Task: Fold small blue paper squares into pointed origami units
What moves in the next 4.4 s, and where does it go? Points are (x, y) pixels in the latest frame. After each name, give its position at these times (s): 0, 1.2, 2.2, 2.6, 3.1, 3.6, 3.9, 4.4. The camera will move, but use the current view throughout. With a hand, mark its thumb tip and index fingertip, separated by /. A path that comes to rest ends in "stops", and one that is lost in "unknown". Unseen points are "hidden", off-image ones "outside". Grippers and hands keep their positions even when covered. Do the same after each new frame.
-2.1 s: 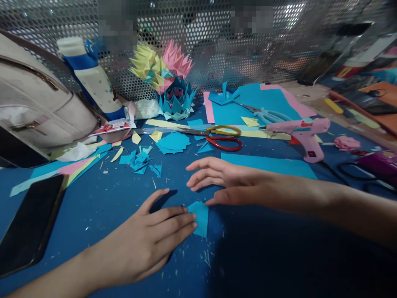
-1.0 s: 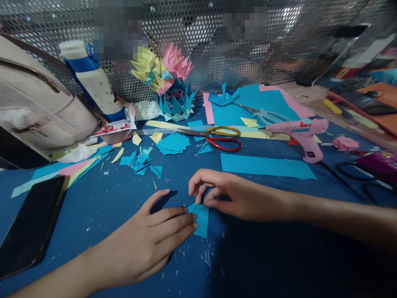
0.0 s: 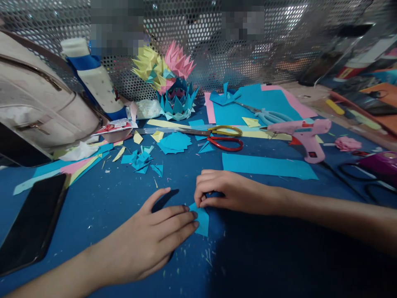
right hand: (198, 207)/(200, 209) (192, 212)/(195, 210) (198, 219)/(202, 208) (207, 220)/(203, 217) (211, 210)/(200, 207) (206, 206)/(195, 201) (205, 213)/(196, 205) (204, 207)/(198, 206)

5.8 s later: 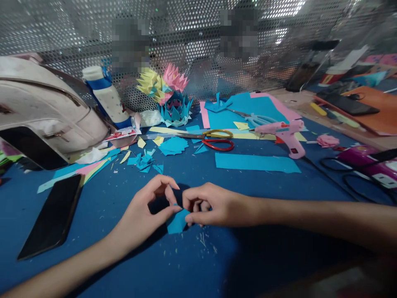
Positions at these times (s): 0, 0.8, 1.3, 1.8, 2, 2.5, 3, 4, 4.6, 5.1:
small folded blue paper: (178, 221) (182, 207) (186, 212) (189, 204) stops
left hand: (180, 202)/(178, 190) (184, 210)/(177, 223) (176, 202)/(180, 199) (191, 243)/(193, 218) (190, 239)/(192, 216) (188, 235)/(191, 216) (185, 235)/(192, 218) (179, 229)/(191, 216) (181, 234)/(192, 218) (179, 230)/(192, 216)
right hand: (186, 224)/(194, 219) (184, 217)/(189, 210) (193, 204)/(197, 206) (193, 195)/(197, 195) (190, 195)/(193, 197) (190, 201)/(190, 201) (193, 202)/(189, 199) (192, 199)/(185, 198) (206, 216)/(213, 217) (196, 206)/(188, 201)

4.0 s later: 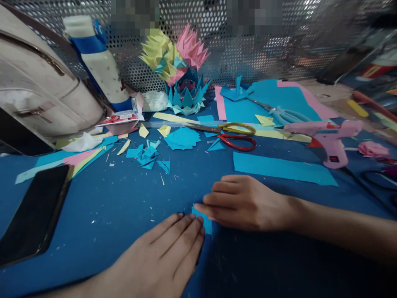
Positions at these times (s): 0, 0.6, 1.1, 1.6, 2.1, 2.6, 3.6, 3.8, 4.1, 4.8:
left hand: (193, 257)/(206, 234) (194, 262)/(207, 237) (192, 256)/(207, 235) (193, 256)/(205, 235) (202, 265)/(203, 233) (197, 273)/(202, 248) (190, 244)/(205, 219) (188, 242)/(204, 224) (188, 256)/(201, 238) (195, 255)/(203, 232)
right hand: (209, 214)/(199, 210) (223, 234)/(232, 236) (214, 224)/(203, 214) (213, 230)/(209, 219) (220, 236)/(221, 231) (222, 247)/(220, 237) (219, 222)/(223, 223) (219, 224)/(244, 224) (222, 232)/(215, 224) (203, 206)/(203, 206)

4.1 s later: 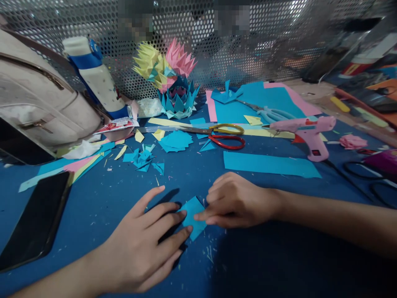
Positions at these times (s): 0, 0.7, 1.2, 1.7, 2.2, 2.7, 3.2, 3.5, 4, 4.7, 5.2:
small folded blue paper: (194, 218) (197, 220) (197, 219) (198, 219) (198, 218) (197, 219) (198, 222) (198, 223) (199, 220) (202, 215) (202, 216)
left hand: (180, 248)/(192, 231) (186, 246)/(194, 226) (188, 245)/(193, 222) (189, 244)/(194, 222) (189, 247)/(194, 221) (185, 246)/(192, 229) (185, 250)/(192, 233) (186, 245)/(191, 227) (187, 250)/(195, 224) (193, 268)/(198, 223) (193, 266)/(196, 213)
right hand: (209, 223)/(206, 218) (194, 202)/(195, 203) (199, 203)/(196, 203) (203, 203)/(195, 204) (202, 208)/(213, 208) (194, 205)/(197, 200) (193, 205)/(198, 207) (198, 209)/(200, 212) (210, 213)/(216, 214) (201, 200)/(210, 200) (209, 194)/(207, 201)

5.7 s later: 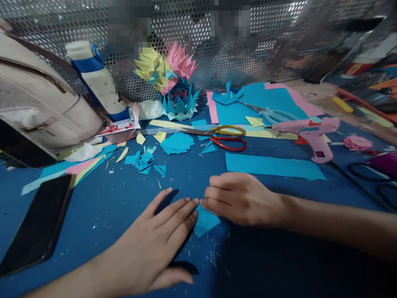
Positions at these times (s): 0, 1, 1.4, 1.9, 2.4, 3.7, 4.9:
left hand: (198, 294)/(199, 217) (197, 287)/(200, 219) (198, 286)/(199, 219) (198, 285)/(199, 218) (199, 286)/(199, 219) (197, 272)/(201, 218) (197, 270)/(200, 218)
right hand: (210, 200)/(206, 202) (207, 202)/(214, 203) (205, 207)/(210, 204) (212, 200)/(208, 204) (212, 202)/(209, 204) (203, 206)/(206, 199) (220, 215)/(224, 220)

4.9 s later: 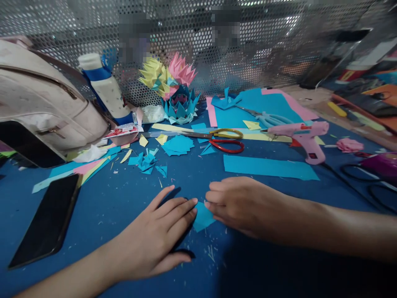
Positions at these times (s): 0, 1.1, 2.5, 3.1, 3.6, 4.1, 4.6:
small folded blue paper: (203, 216) (204, 223) (196, 221) stops
left hand: (196, 261)/(199, 214) (194, 264)/(205, 225) (193, 263)/(203, 226) stops
right hand: (219, 213)/(222, 217) (211, 223)/(202, 215) (206, 222)/(205, 219) (204, 217)/(204, 219) (204, 220)/(202, 220) (202, 215)/(204, 217) (204, 215)/(203, 215)

